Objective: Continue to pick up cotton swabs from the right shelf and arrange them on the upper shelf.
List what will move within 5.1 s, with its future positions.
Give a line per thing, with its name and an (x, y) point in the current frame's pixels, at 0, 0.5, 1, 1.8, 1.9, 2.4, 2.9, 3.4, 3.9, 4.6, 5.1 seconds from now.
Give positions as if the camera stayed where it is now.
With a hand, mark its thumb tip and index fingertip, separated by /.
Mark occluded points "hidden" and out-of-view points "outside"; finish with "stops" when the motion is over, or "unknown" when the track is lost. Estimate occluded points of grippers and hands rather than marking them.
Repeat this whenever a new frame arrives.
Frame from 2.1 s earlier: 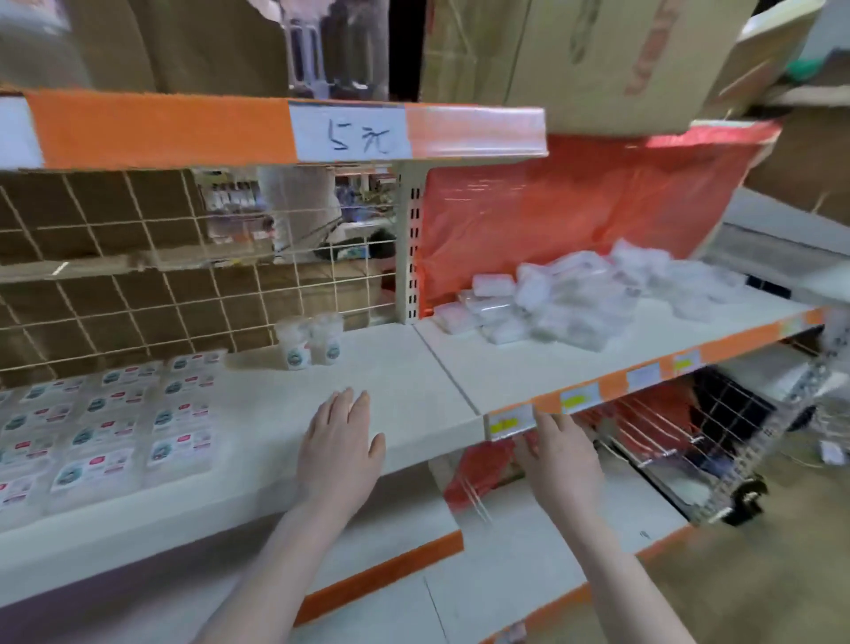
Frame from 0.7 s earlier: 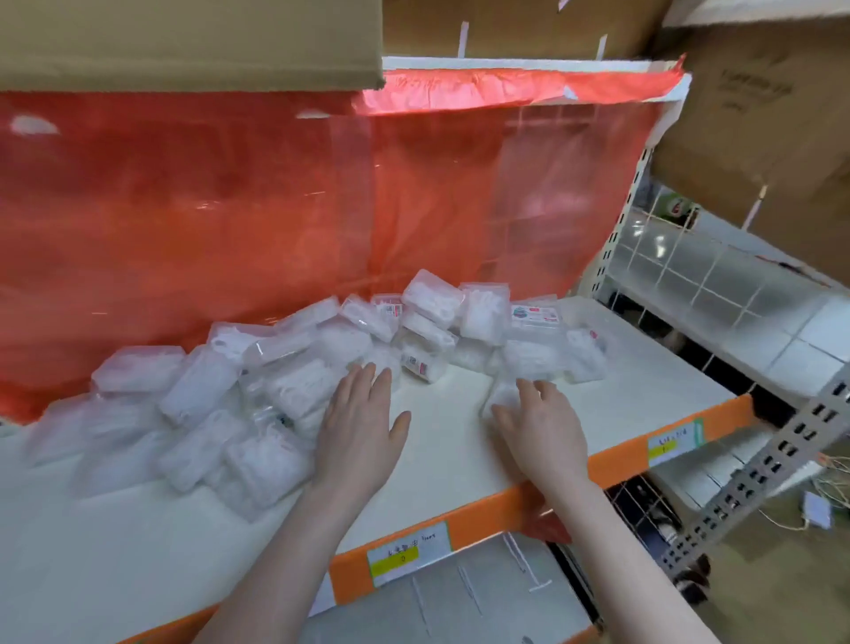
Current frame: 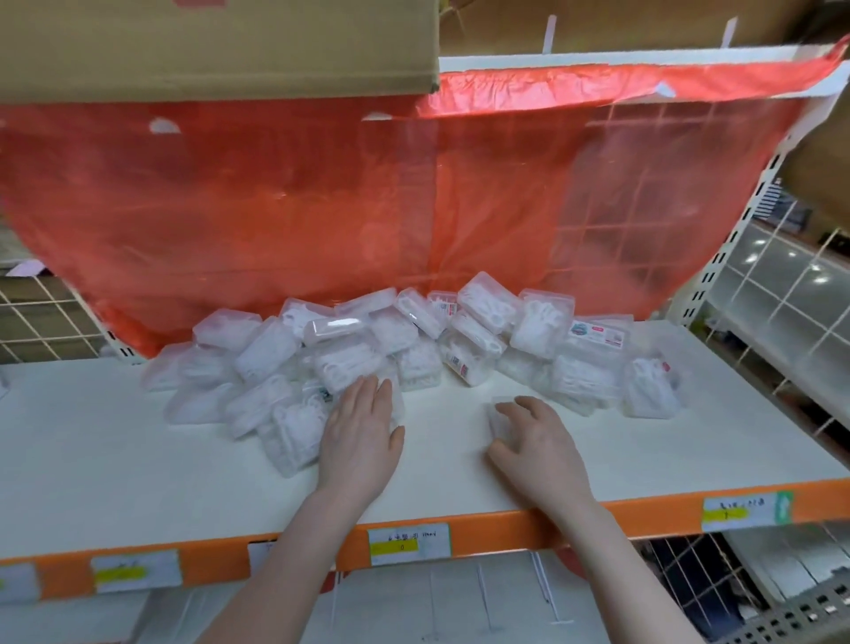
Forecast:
clear plastic cotton swab box: (509, 420) (504, 428) (502, 436) (497, 430) (482, 430) (272, 483) outside outside outside outside outside
clear plastic cotton swab box: (385, 400) (382, 411) (382, 419) (389, 413) (374, 416) (119, 512) outside outside outside outside outside
left hand: (403, 414)/(387, 366) (383, 428)/(382, 382) (382, 433)/(375, 393) (401, 425)/(375, 380) (390, 432)/(364, 375) (136, 536)/(120, 471) outside outside outside outside outside
right hand: (495, 436)/(498, 397) (500, 441)/(517, 421) (499, 444)/(515, 427) (495, 443)/(505, 415) (480, 441)/(491, 409) (280, 502)/(300, 454) outside outside outside outside outside

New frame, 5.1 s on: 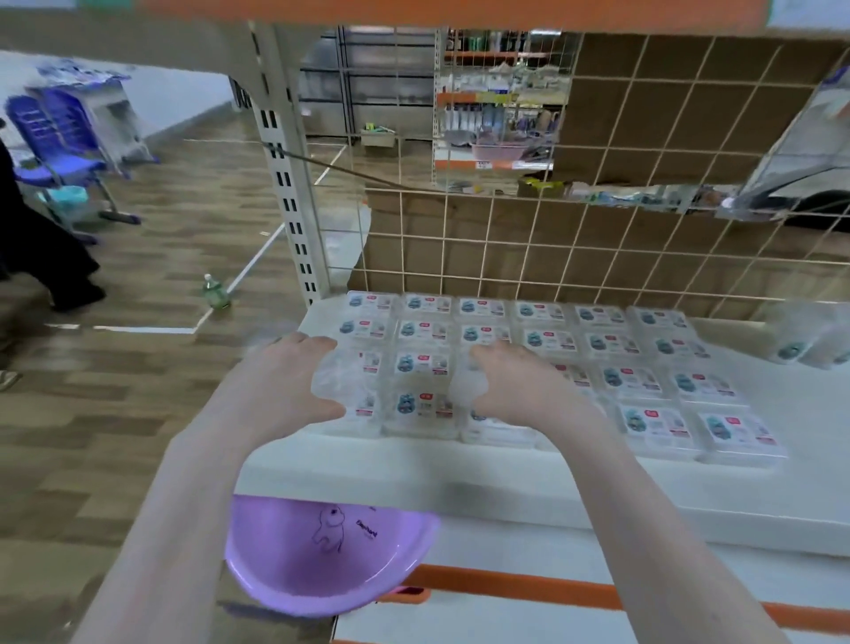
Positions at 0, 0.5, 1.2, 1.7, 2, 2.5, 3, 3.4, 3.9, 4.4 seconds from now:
clear plastic cotton swab box: (470, 380) (452, 360) (449, 382) (441, 387) (442, 389) (432, 377) (430, 395) (439, 392) (347, 435) (348, 440)
clear plastic cotton swab box: (340, 377) (305, 360) (326, 357) (313, 361) (305, 367) (295, 370) (292, 374) (286, 372) (270, 358) (269, 359)
left hand: (342, 401)/(336, 331) (308, 383)/(309, 318) (318, 370)/(322, 312) (315, 381)/(320, 321) (306, 388)/(314, 325) (296, 394)/(304, 325) (294, 397)/(301, 330) (285, 393)/(293, 328) (267, 380)/(276, 314) (266, 381)/(277, 319)
right hand: (478, 399)/(473, 365) (443, 375)/(448, 334) (454, 413)/(472, 354) (449, 423)/(427, 339) (477, 408)/(409, 349) (421, 395)/(433, 330) (397, 401)/(452, 361) (447, 411)/(423, 356) (336, 458)/(341, 389) (337, 462)/(351, 411)

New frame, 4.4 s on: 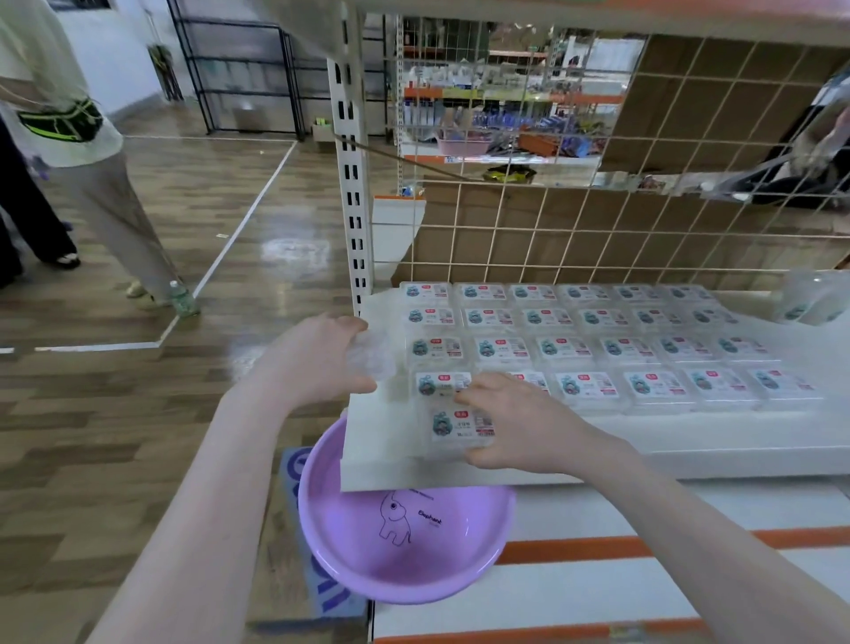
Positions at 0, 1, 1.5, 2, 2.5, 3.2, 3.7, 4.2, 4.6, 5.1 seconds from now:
clear plastic cotton swab box: (458, 426) (436, 426) stops
clear plastic cotton swab box: (369, 355) (352, 382) (398, 386) (526, 380) (541, 388) (525, 339) (527, 349) (526, 358) (536, 353) (531, 364)
left hand: (375, 377)/(367, 315) (359, 404)/(356, 340) (402, 415)/(394, 357) (531, 405)/(511, 338) (541, 416)/(539, 349) (533, 345)/(519, 313) (526, 374)/(517, 312) (529, 372)/(521, 319) (547, 363)/(513, 354) (560, 377)/(503, 339)
right hand: (461, 448)/(454, 399) (442, 452)/(437, 415) (553, 401)/(549, 374) (625, 365)/(620, 350) stops

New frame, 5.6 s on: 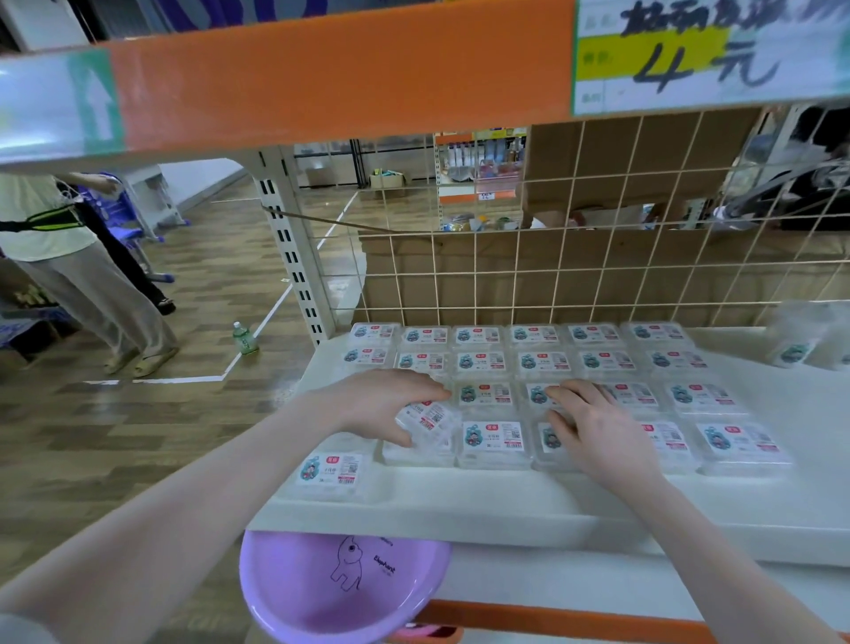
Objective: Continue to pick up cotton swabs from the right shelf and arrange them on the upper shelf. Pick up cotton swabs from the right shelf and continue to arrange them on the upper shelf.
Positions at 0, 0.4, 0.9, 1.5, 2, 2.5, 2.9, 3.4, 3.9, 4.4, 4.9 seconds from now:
clear plastic cotton swab box: (426, 421) (426, 441) (429, 484) (417, 475) (413, 474) (394, 473) stops
left hand: (415, 434)/(453, 385) (440, 468)/(448, 396) (447, 508)/(448, 428) (430, 501)/(434, 428) (428, 489)/(429, 425) (481, 498)/(495, 438) outside outside outside outside outside
right hand: (557, 421)/(554, 399) (556, 419)/(555, 401) (554, 414)/(552, 396) (549, 408)/(547, 392) (574, 445)/(590, 431) (729, 557)/(754, 529) outside outside outside outside outside

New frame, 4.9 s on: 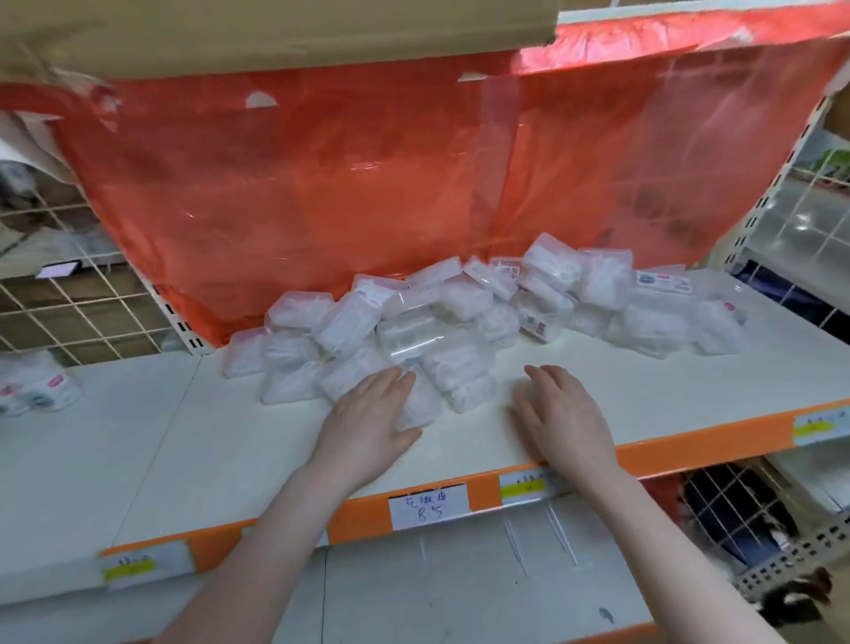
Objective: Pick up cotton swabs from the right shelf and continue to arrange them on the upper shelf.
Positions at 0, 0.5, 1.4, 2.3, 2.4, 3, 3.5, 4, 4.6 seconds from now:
clear plastic cotton swab box: (457, 360) (447, 364) (450, 363) (212, 483) (126, 539) outside outside outside outside
clear plastic cotton swab box: (414, 400) (408, 404) (404, 417) (31, 607) outside outside outside outside outside
left hand: (424, 418)/(415, 358) (411, 424)/(402, 374) (417, 428)/(408, 371) outside/(10, 537) outside outside outside outside outside
right hand: (523, 401)/(532, 372) (467, 375)/(455, 336) (456, 377)/(444, 331) (211, 519)/(204, 433) (121, 582)/(123, 487) outside outside outside outside

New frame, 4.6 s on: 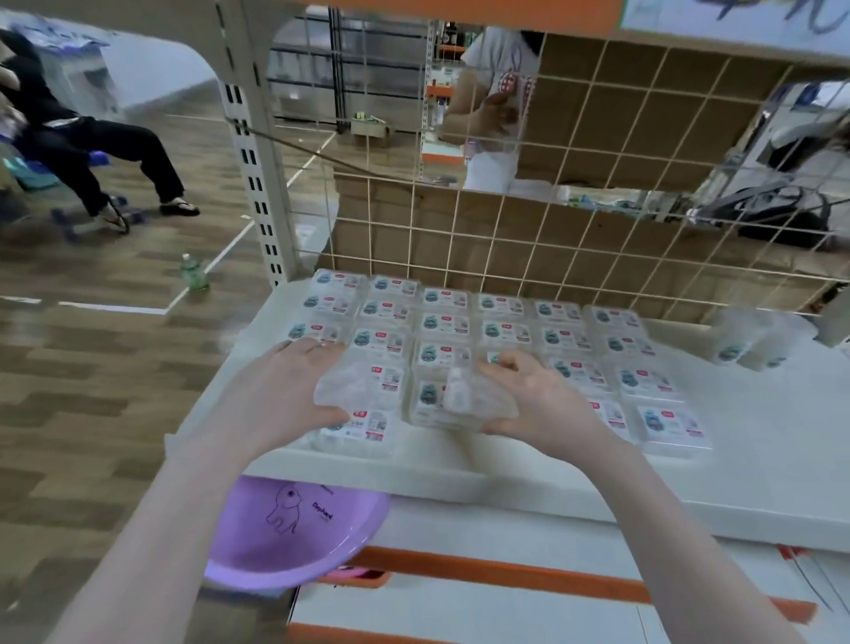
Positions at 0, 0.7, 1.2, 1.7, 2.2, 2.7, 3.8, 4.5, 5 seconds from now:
clear plastic cotton swab box: (475, 396) (502, 360) (500, 355) (506, 384) (520, 387) (507, 383) (493, 401) (448, 436) (439, 438)
clear plastic cotton swab box: (345, 384) (358, 366) (356, 361) (368, 362) (374, 368) (366, 378) (353, 383) (355, 382) (361, 383)
left hand: (356, 407)/(349, 327) (369, 388)/(366, 314) (368, 380)/(363, 308) (377, 384)/(374, 316) (382, 389)/(379, 318) (375, 402)/(370, 328) (361, 409)/(363, 333) (359, 409)/(366, 333) (364, 407)/(374, 336)
right hand: (475, 423)/(470, 354) (503, 353)/(505, 320) (500, 378)/(506, 325) (498, 405)/(531, 358) (535, 421)/(501, 333) (506, 414)/(478, 343) (495, 415)/(486, 361) (436, 458)/(447, 389) (442, 472)/(457, 425)

